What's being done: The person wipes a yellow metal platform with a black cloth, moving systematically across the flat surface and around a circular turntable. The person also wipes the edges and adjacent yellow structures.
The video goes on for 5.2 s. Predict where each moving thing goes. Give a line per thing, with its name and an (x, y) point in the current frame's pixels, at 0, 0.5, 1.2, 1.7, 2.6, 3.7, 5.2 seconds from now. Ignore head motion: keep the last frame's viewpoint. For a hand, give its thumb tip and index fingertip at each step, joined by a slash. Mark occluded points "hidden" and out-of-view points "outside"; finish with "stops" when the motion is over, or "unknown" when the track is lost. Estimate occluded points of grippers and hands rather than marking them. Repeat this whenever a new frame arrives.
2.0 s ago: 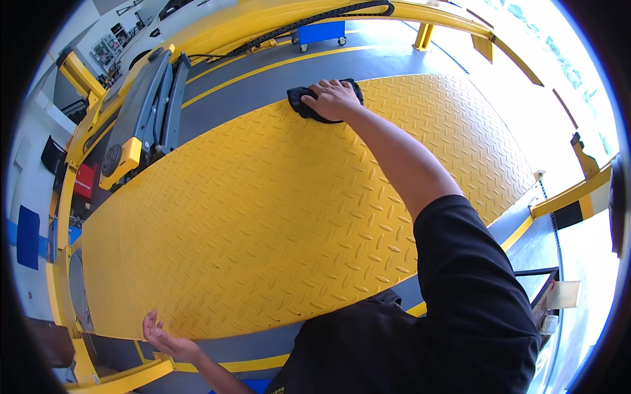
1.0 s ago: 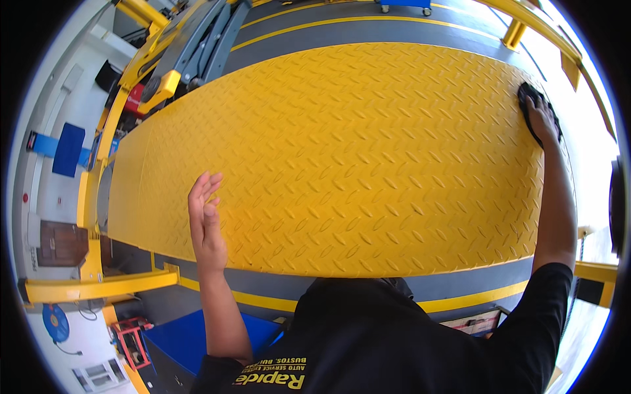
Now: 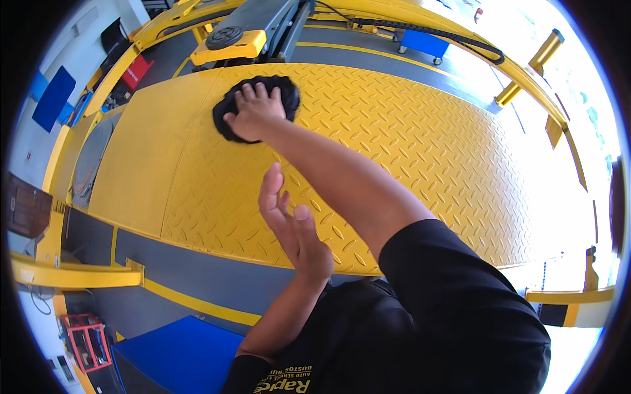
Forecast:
black cloth: (256, 108) (330, 120) (535, 188) (537, 217) (228, 166) (543, 222) (189, 205)
left hand: (300, 207)/(275, 174) (308, 185)/(298, 159) (286, 164)/(267, 144) (336, 178)/(311, 152) (207, 205)/(204, 186) (327, 190)/(318, 167) (186, 277)/(186, 243)
right hand: (226, 115)/(240, 90) (300, 126)/(308, 101) (533, 176)/(538, 170) (533, 205)/(540, 200) (213, 192)/(204, 156) (541, 210)/(546, 203) (182, 236)/(167, 211)

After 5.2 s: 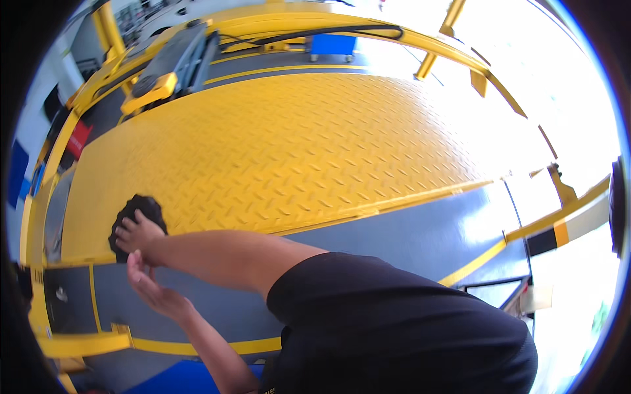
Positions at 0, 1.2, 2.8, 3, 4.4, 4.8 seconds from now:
black cloth: (137, 228) (482, 160) (483, 158) (476, 159) (523, 163) (486, 149)
left hand: (135, 269)/(134, 247) (432, 163)/(429, 161) (486, 160)/(479, 149) (480, 156)/(472, 145) (503, 148)/(495, 141) (497, 145)/(489, 136)
right hand: (137, 255)/(122, 237) (473, 155)/(477, 146) (485, 165)/(475, 147) (479, 169)/(468, 150) (521, 162)/(519, 153) (489, 156)/(479, 141)

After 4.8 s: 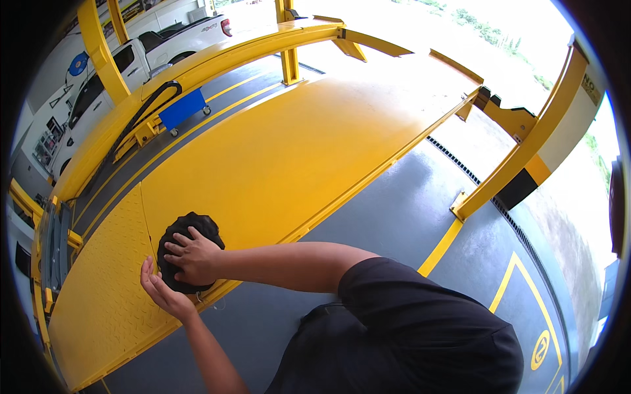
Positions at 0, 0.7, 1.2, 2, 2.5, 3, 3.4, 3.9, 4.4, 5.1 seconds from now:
black cloth: (191, 252) (302, 131) (421, 111) (375, 116) (376, 117) (378, 125) (354, 143) (376, 129) (378, 131) (326, 131)
left hand: (148, 281)/(144, 265) (133, 293)/(128, 282) (129, 297)/(126, 293) (150, 289)/(146, 276) (151, 290)/(148, 275) (138, 302)/(132, 293) (130, 307)/(125, 301) (132, 304)/(127, 300) (135, 308)/(128, 302) (145, 298)/(138, 290)
right hand: (176, 281)/(166, 258) (284, 137)/(284, 123) (412, 104)/(413, 97) (357, 113)/(357, 105) (360, 115)/(363, 106) (362, 124)/(364, 112) (339, 149)/(337, 130) (362, 130)/(361, 116) (363, 131)/(362, 117) (310, 139)/(306, 123)

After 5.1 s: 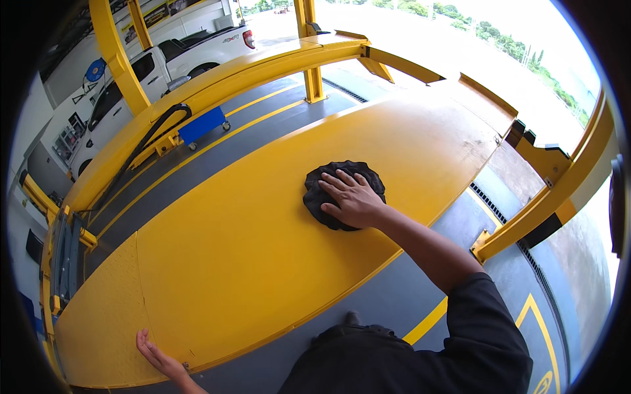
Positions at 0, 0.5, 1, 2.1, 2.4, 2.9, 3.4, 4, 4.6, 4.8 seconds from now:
black cloth: (344, 195) (205, 273) (195, 242) (339, 139) (192, 224) (167, 224) (325, 133) (272, 186) (364, 190) (382, 174)
left hand: (145, 342)/(140, 330) (154, 340)/(151, 323) (151, 344)/(148, 327) (161, 346)/(153, 335) (163, 352)/(158, 340) (159, 356)/(156, 344) (153, 350)/(153, 339) (148, 339)/(147, 327) (176, 329)/(168, 312) (216, 328)/(205, 311)
right hand: (324, 206)/(323, 181) (191, 293)/(185, 265) (177, 256)/(179, 234) (323, 143)/(329, 127) (181, 239)/(178, 216) (151, 233)/(156, 217) (304, 135)/(311, 123) (249, 194)/(256, 172) (340, 190)/(346, 170) (359, 174)/(367, 156)

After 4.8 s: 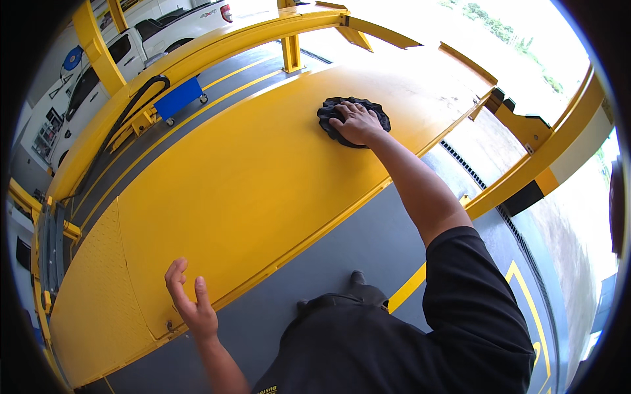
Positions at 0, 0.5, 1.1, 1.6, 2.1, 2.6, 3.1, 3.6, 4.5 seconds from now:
black cloth: (354, 121) (350, 125) (351, 115) (340, 125) (370, 137) (365, 163) (358, 175) (367, 168) (424, 131)
left hand: (196, 279)/(184, 262) (221, 248)/(208, 238) (235, 238)/(222, 232) (233, 243)/(221, 233) (232, 248)/(218, 237) (220, 249)/(210, 237) (218, 252)/(209, 238) (238, 228)/(227, 215) (380, 151)/(366, 142)
right hand: (331, 121)/(338, 105) (332, 132)/(329, 115) (335, 124)/(331, 106) (320, 136)/(315, 116) (349, 144)/(346, 124) (349, 172)/(344, 148) (341, 188)/(337, 160) (356, 184)/(345, 159) (422, 140)/(410, 121)

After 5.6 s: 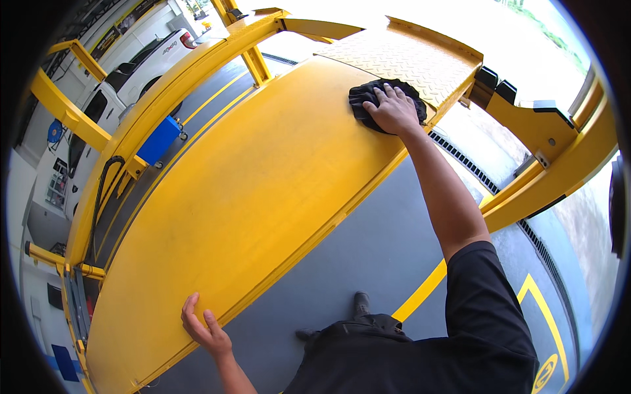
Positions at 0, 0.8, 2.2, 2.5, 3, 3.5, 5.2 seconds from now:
black cloth: (387, 105) (379, 135) (234, 239) (274, 156) (412, 104) (188, 203) (283, 106)
left hand: (206, 312)/(196, 299) (203, 309)/(194, 299) (171, 325)/(164, 306) (166, 324)/(161, 309) (164, 339)/(158, 327) (165, 334)/(158, 323) (170, 335)/(165, 327)
right hand: (362, 106)/(374, 90) (360, 136)/(368, 115) (223, 251)/(217, 220) (253, 171)/(255, 145) (388, 99)/(397, 83) (177, 214)/(173, 200) (264, 111)/(271, 92)

